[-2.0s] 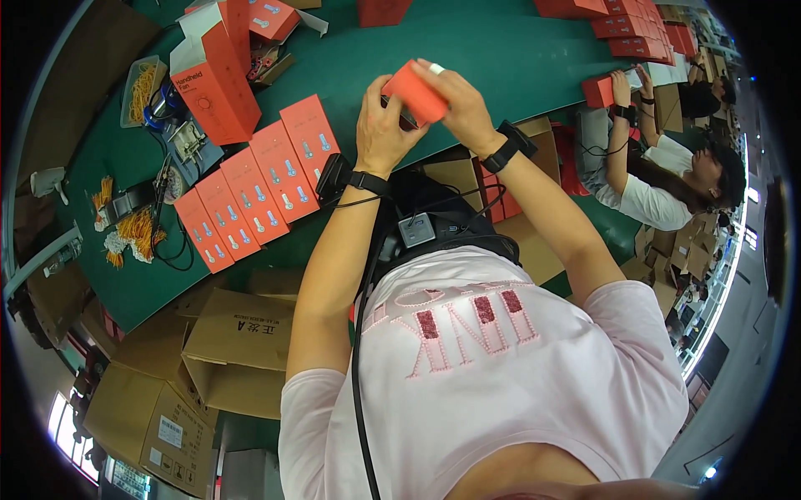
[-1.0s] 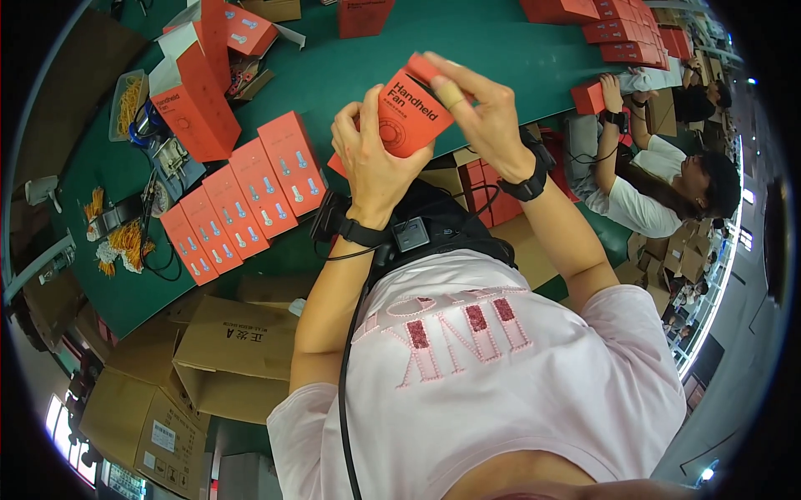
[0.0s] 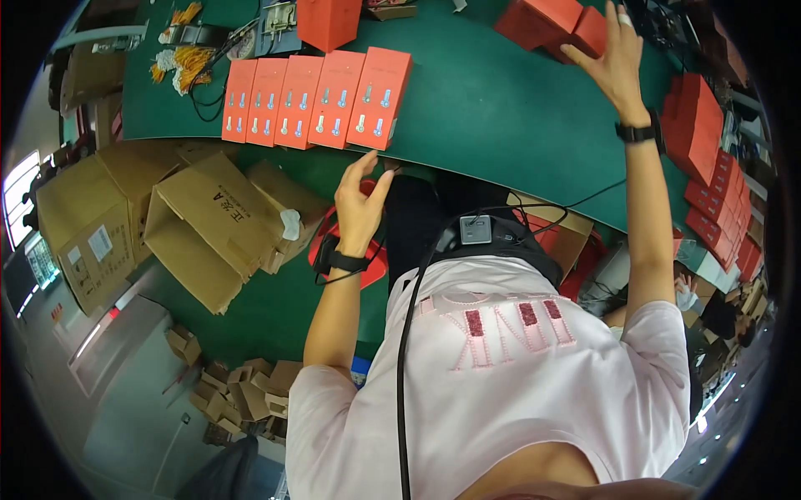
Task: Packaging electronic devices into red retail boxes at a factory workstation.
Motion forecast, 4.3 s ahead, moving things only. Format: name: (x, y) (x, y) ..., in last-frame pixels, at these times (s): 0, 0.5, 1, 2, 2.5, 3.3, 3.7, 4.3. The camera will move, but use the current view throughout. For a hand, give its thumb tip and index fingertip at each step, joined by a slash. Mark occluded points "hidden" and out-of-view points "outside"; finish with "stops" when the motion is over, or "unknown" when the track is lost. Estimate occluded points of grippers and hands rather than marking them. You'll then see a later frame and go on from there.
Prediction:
red handheld fan box: (588, 34) (551, 33) stops
red handheld fan box: (379, 99) (384, 105) (497, 139) (372, 163) (287, 170) (258, 112) (270, 106) (266, 93)
left hand: (390, 175)/(374, 154) (379, 143)/(384, 141) (433, 209)/(377, 56) (416, 184)/(420, 130) (351, 190)/(346, 132) (300, 139)/(297, 85) (306, 142)/(312, 83) (298, 131)/(288, 67)
right hand: (580, 42)/(610, 6) (393, 84)/(409, 66) (486, 98)/(455, 104) (412, 181)/(445, 127) (353, 174)/(375, 121) (300, 116)/(326, 87) (298, 116)/(318, 97) (346, 93)/(320, 64)

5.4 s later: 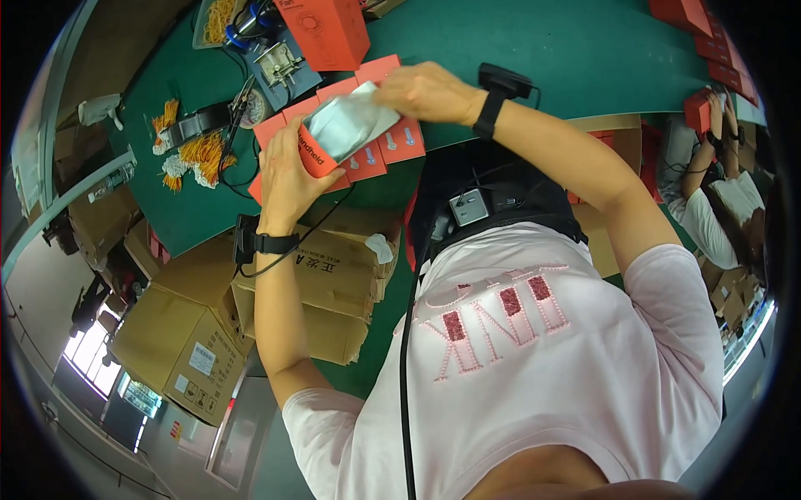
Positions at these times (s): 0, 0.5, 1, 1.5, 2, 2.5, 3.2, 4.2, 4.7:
red handheld fan box: (298, 156) (275, 184) (274, 191) stops
gray fan in white bag: (340, 122) (351, 106) (326, 134) (271, 126) (333, 120) (376, 120) (395, 123) (425, 104) (421, 95)
clear plastic tray: (347, 120) (350, 107) (338, 121) (323, 140) stops
left hand: (337, 172)/(303, 115) (368, 134)/(324, 87) (362, 132)/(311, 86) (201, 148)/(215, 112) (245, 125)/(273, 86) (224, 139)/(270, 77) (269, 100)/(298, 64) (415, 89)/(444, 60) (397, 85)/(415, 65)
right hand: (391, 102)/(380, 100) (373, 87)/(359, 74) (309, 128)/(314, 112) (360, 65)/(356, 3) (405, 161)/(382, 133) (464, 164)/(430, 143) (479, 189)/(435, 148) (501, 108)/(480, 63) (493, 105)/(495, 80)

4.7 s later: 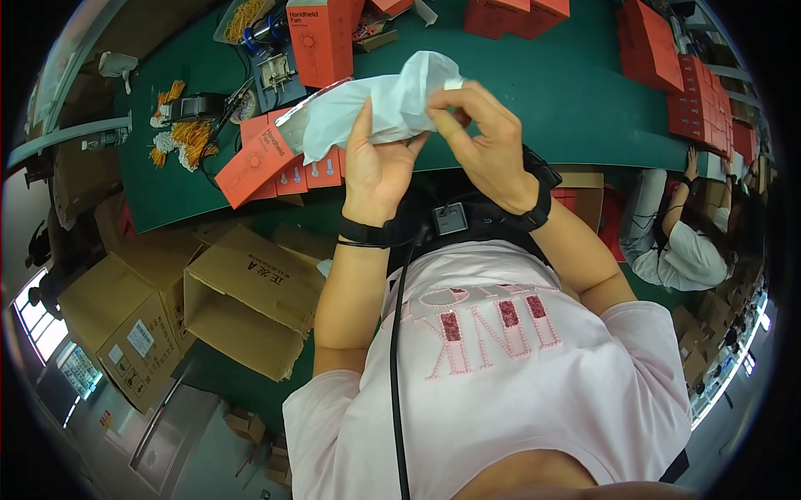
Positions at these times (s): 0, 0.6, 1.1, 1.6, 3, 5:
red handheld fan box: (255, 166) (255, 166) (255, 166) (244, 169) (326, 104) (544, 4)
gray fan in white bag: (379, 106) (350, 116) (441, 202) (356, 100) hidden hidden
clear plastic tray: (303, 119) (303, 119) (303, 119) (303, 119) (331, 110) hidden
left hand: (363, 97)/(383, 86) (376, 118)/(380, 107) (391, 202)/(387, 188) (316, 192)/(255, 137) (378, 132)/(311, 96) (381, 187)/(360, 172)
right hand: (436, 118)/(438, 95) (427, 148)/(416, 149) (425, 223)/(385, 196) (367, 119)/(339, 98) (348, 119)/(335, 37) (560, 27)/outside

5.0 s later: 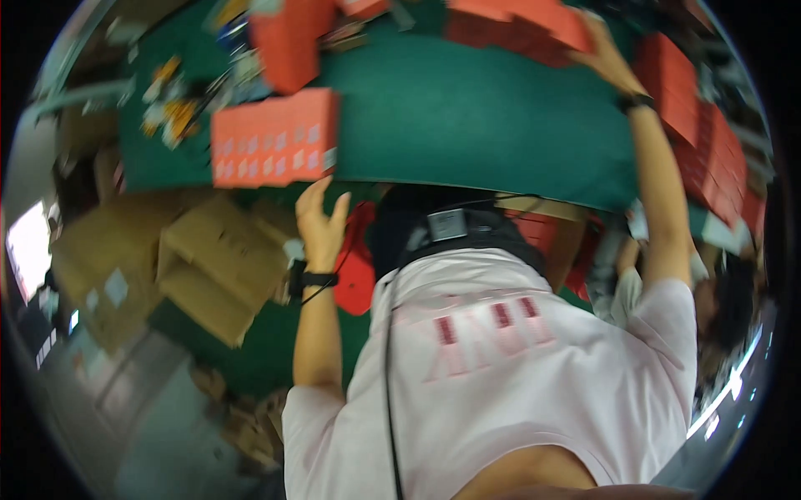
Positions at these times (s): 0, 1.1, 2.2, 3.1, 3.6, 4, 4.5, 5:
red handheld fan box: (566, 30) (524, 38) (524, 38) (524, 38) (524, 38) (524, 38) (524, 38) hidden
red handheld fan box: (314, 132) (389, 149) (303, 150) (317, 141) (383, 175) (372, 156) (368, 155) (371, 183)
left hand: (345, 196)/(328, 177) (370, 196)/(316, 149) (305, 169)/(267, 167) (316, 171)/(294, 186) (374, 205)/(349, 121) (389, 189)/(377, 118) (395, 195)/(430, 154) (401, 213)/(420, 165)
right hand: (579, 58)/(581, 9) (390, 109)/(380, 120) (451, 181)/(443, 127) (401, 217)/(384, 141) (382, 211)/(371, 125) (401, 172)/(415, 115) (412, 195)/(424, 147) (416, 200)/(427, 171)

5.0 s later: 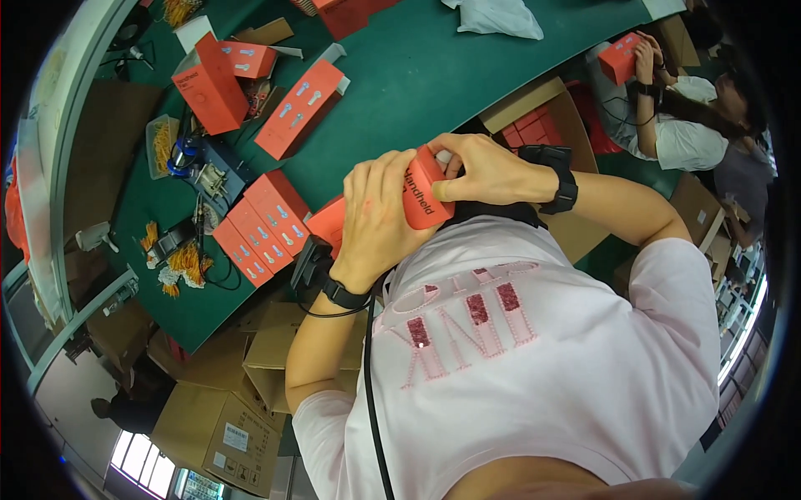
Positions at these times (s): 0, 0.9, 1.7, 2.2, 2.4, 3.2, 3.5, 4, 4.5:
red handheld fan box: (388, 200) (379, 197) (376, 179) (366, 164) (366, 153) (346, 166) (341, 165) (343, 174) (335, 177)
gray fan in white bag: hidden hidden hidden hidden hidden (412, 104) (408, 97) (403, 107) (343, 100)
clear plastic tray: hidden hidden (382, 183) (397, 143) (401, 132) (412, 107) (410, 98) (427, 85) (427, 85)
left hand: (434, 208)/(415, 150) (418, 210)/(401, 142) (403, 207)/(346, 142) (398, 186)/(358, 122) (396, 167)/(362, 116) (386, 161)/(358, 116) (414, 132)/(380, 90) (412, 136)/(378, 98) (309, 92)/(294, 89)
right hand: (438, 185)/(429, 152) (415, 191)/(413, 138) (447, 166)/(431, 165) (400, 153)/(392, 113) (391, 151)/(395, 120) (434, 73)/(432, 77) (423, 83)/(415, 72) (407, 107)/(404, 96) (401, 24)/(390, 16)

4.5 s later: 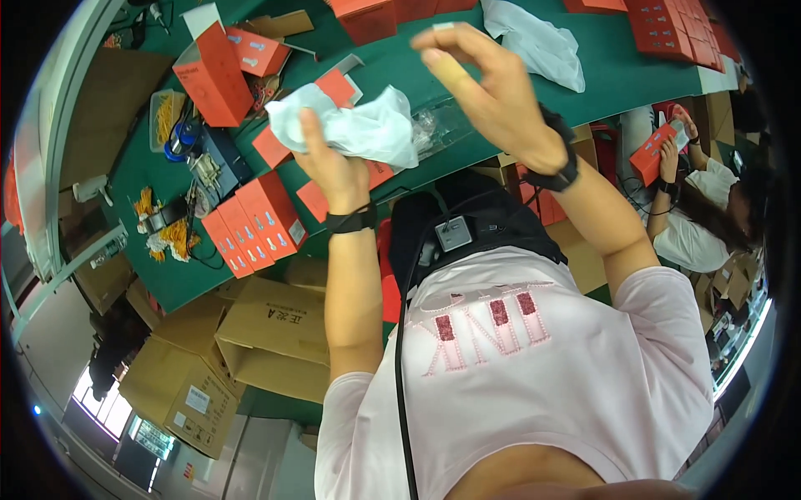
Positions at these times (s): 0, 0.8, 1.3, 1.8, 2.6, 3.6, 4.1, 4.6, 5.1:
gray fan in white bag: (347, 125) (414, 137) (389, 178) (344, 199) (352, 171) (370, 141) (413, 138) (481, 187) (428, 123)
left hand: (311, 112)/(299, 100) (355, 83)/(374, 70) (294, 106)/(335, 92) (249, 143)/(284, 120) (305, 139)/(327, 116) (343, 129)/(367, 112) (441, 188)/(445, 162) (447, 196)/(436, 155) (398, 174)/(365, 134)
right hand: (423, 68)/(415, 52) (451, 209)/(444, 172) (444, 249)/(413, 214) (403, 270)/(381, 222) (415, 243)/(408, 179) (447, 170)/(444, 162) (461, 197)/(449, 189) (487, 190)/(458, 162) (416, 141)/(407, 126)

